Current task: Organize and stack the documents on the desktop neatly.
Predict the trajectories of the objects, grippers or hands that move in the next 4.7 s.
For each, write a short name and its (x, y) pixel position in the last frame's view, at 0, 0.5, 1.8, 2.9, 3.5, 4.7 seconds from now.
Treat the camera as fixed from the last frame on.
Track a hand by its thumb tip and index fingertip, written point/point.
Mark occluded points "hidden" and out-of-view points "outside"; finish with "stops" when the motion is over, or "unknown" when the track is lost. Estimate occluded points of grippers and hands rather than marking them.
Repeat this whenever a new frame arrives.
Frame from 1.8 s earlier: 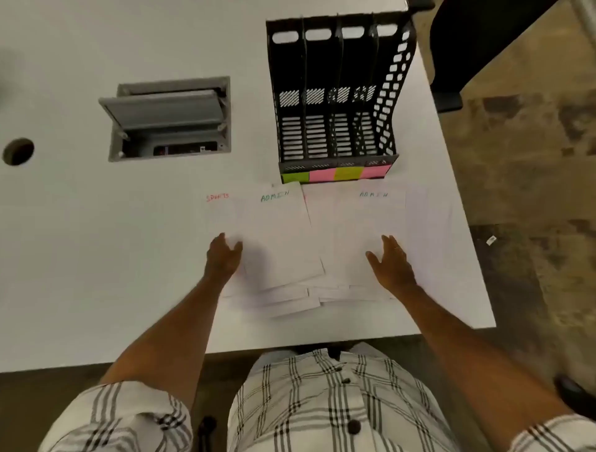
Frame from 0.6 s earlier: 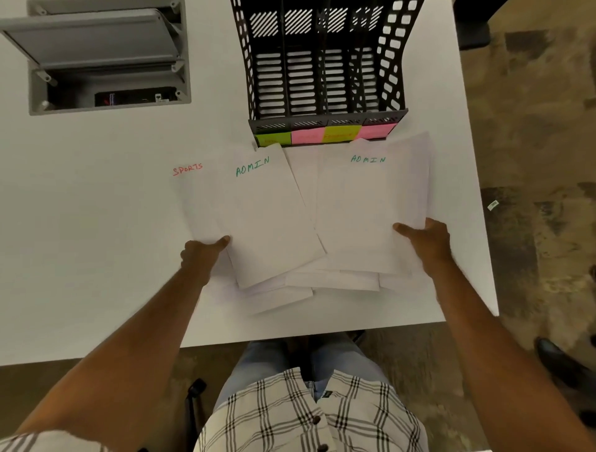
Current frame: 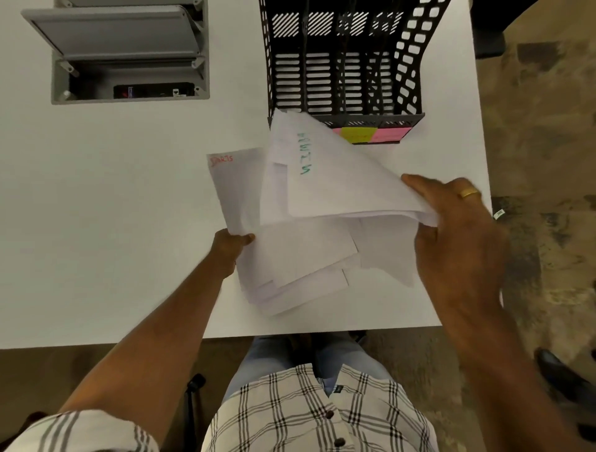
stack of white documents: (312, 214) (309, 192) (310, 225) (297, 230) (304, 231) (322, 147)
left hand: (256, 238)/(248, 233) (251, 240)/(250, 238) (256, 232)/(250, 229) (265, 219)/(257, 218) (274, 218)/(258, 217) (288, 177)/(274, 153)
right hand: (428, 219)/(416, 174) (366, 188)/(366, 169) (372, 212)/(380, 213) (346, 226)/(368, 215) (324, 231)/(334, 219) (353, 196)/(359, 184)

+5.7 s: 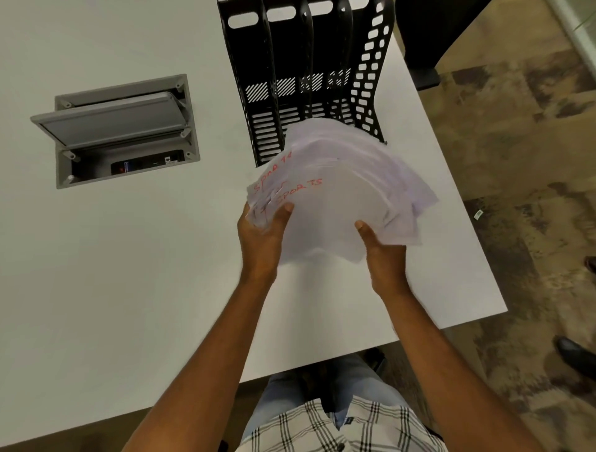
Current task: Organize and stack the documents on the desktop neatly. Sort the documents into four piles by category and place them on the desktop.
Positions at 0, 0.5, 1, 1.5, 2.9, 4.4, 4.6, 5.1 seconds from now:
stack of white documents: (331, 191) (328, 220) (333, 216) (329, 221) (315, 236) (314, 275) stops
sheet labeled SPORTS: hidden hidden hidden hidden (321, 263) (341, 259) (392, 246) (414, 247)
sheet labeled SPORTS: hidden hidden hidden hidden hidden (295, 285) (316, 279) (318, 276)
left hand: (287, 205)/(270, 186) (295, 231)/(284, 209) (295, 230)/(283, 210) (298, 233)/(295, 215) (291, 230)/(289, 229) (293, 287)/(292, 287) (287, 286)/(284, 286) (288, 282)/(285, 282)
right hand: (361, 225)/(380, 205) (348, 242)/(365, 235) (352, 234)/(365, 217) (360, 238)/(361, 225) (358, 241)/(363, 241) (371, 266)/(376, 271) (422, 253)/(432, 244) (386, 258)/(401, 237)

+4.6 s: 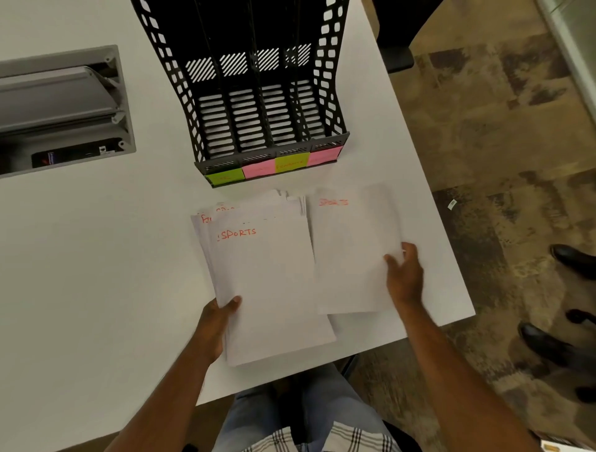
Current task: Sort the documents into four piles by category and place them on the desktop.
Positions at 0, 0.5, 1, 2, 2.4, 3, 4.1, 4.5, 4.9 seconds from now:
stack of white documents: (268, 280) (269, 279) (266, 278) (265, 279) (265, 278) (265, 276) (263, 275) (249, 284) (201, 292)
sheet labeled SPORTS: (356, 250) (378, 252) (379, 252) (379, 252) hidden hidden hidden hidden hidden
sheet labeled SPORTS: (272, 289) (274, 286) (276, 281) (355, 252) (383, 244) (386, 243) hidden hidden hidden
sheet labeled SPORTS: hidden hidden hidden (270, 288) (270, 286) (272, 284) (382, 245) stops
sheet labeled ADMIN: hidden hidden hidden hidden hidden hidden (267, 279) (252, 286) (212, 291)
left hand: (239, 298)/(239, 296) (240, 293)/(239, 292) (240, 293)/(241, 292) (238, 292)/(237, 290) (238, 292)/(237, 291) (238, 294)/(238, 292) (239, 294)/(237, 292) (226, 304)/(224, 302) (172, 320)/(176, 314)
right hand: (388, 257)/(399, 246) (350, 263)/(366, 239) (306, 271)/(315, 278) (384, 242)/(412, 229) (385, 240)/(418, 229) (320, 251)/(335, 240) (403, 242)/(411, 226) (278, 279)/(297, 268) (257, 283)/(255, 287)

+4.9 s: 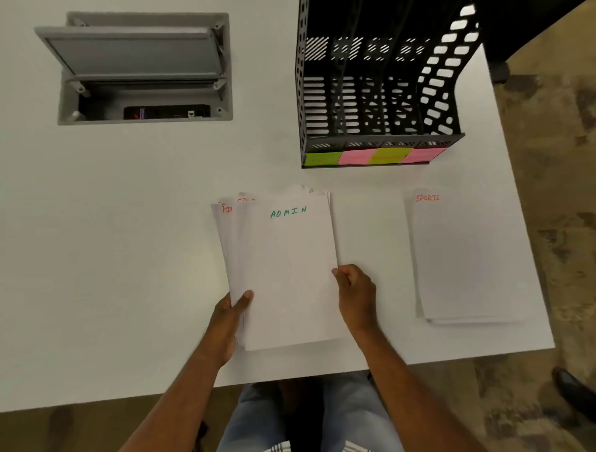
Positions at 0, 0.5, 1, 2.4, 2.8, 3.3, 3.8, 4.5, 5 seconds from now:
stack of white documents: (279, 270) (253, 267) (248, 266) (140, 255) (177, 260) (218, 270) (197, 265) (26, 255) (74, 247)
sheet labeled ADMIN: (291, 270) (359, 258) (364, 256) stops
sheet labeled HR: hidden (264, 269) (259, 268) (282, 257) (293, 252) stops
sheet labeled FINANCE: hidden hidden hidden (116, 263) (155, 266) (209, 275) (193, 259) (123, 269) (134, 268)
sheet labeled SPORTS: hidden hidden hidden hidden hidden hidden hidden outside (8, 249)
left hand: (250, 292)/(251, 288) (216, 284)/(219, 281) (210, 284)/(211, 282) (110, 296)/(113, 287) (140, 297)/(147, 289) (180, 305)/(185, 296) (159, 302)/(162, 290) outside (23, 286)/(30, 271)
right hand: (339, 271)/(335, 275) (403, 273)/(406, 254) (337, 284)/(351, 255) (284, 287)/(291, 257) (243, 267)/(259, 251) (271, 270)/(283, 278) (261, 266)/(253, 266) (199, 287)/(199, 304) (191, 283)/(197, 294)

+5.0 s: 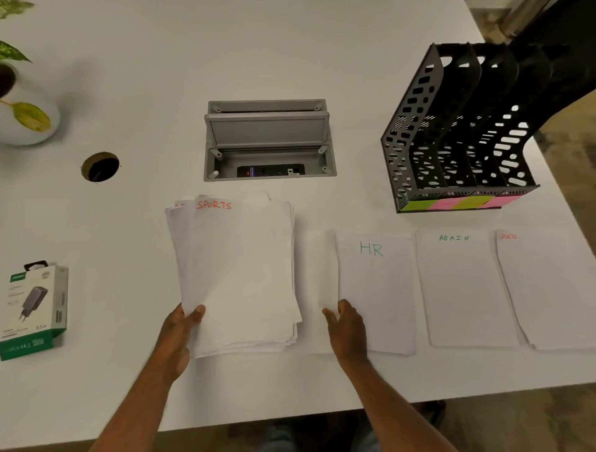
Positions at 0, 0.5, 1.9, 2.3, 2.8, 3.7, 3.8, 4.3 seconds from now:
stack of white documents: (237, 277) (265, 288) (352, 274) (380, 277) (416, 282) (418, 284) (399, 280) (360, 290)
sheet labeled SPORTS: (244, 272) (271, 284) (452, 283) (502, 277) (530, 291) (553, 289) stops
sheet labeled ADMIN: hidden hidden (344, 269) (371, 272) (404, 281) (471, 268) (501, 264) (459, 286)
sheet labeled FINANCE: hidden hidden hidden hidden hidden (413, 282) (396, 278) (358, 287)
left hand: (203, 309)/(206, 297) (230, 317)/(231, 306) (323, 295)/(321, 289) (351, 296)/(351, 289) (385, 296)/(385, 291) (389, 302)/(387, 297) (372, 301)/(371, 295) (333, 312)/(332, 306)
right hand: (327, 309)/(337, 318) (320, 306)/(340, 289) (510, 298)/(518, 288) (574, 284)/(573, 295) (566, 292)/(584, 288) (540, 289)/(532, 293) (562, 289)/(552, 296) (494, 308)/(518, 296)

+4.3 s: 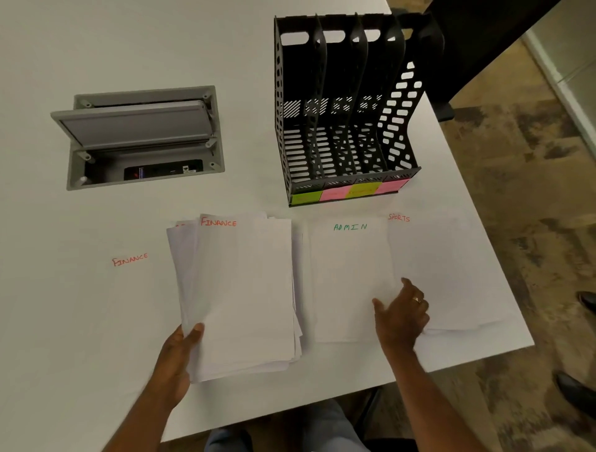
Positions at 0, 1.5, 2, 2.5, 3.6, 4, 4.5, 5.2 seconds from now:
stack of white documents: (237, 296) (106, 299) (164, 307) (164, 299) (231, 288) (288, 278) (280, 276) (251, 282)
sheet labeled ADMIN: (352, 278) (369, 273) (369, 273) (369, 273) (369, 273) (369, 273) hidden hidden
sheet labeled FINANCE: (245, 292) (231, 289) hidden hidden (174, 297) stops
sheet labeled HR: hidden (107, 294) (165, 300) (271, 273) (235, 270) (220, 269) (220, 269) hidden
sheet labeled ADMIN: hidden hidden hidden (109, 313) (209, 298) (306, 273) (364, 257) (356, 272)
sheet labeled ADMIN: hidden hidden hidden hidden hidden hidden (281, 276) (258, 284)
left hand: (201, 326)/(204, 318) (60, 348)/(83, 336) (123, 341)/(135, 332) (116, 340)/(125, 333) (183, 320)/(194, 312) (245, 304)/(249, 297) (246, 304)/(246, 298) (209, 311)/(213, 305)
right hand: (376, 300)/(399, 285) (202, 319)/(208, 318) (205, 308)/(221, 306) (292, 308)/(292, 316) (293, 297)/(288, 310) (341, 287)/(354, 304) (399, 277)/(394, 284) (302, 295)/(318, 290)

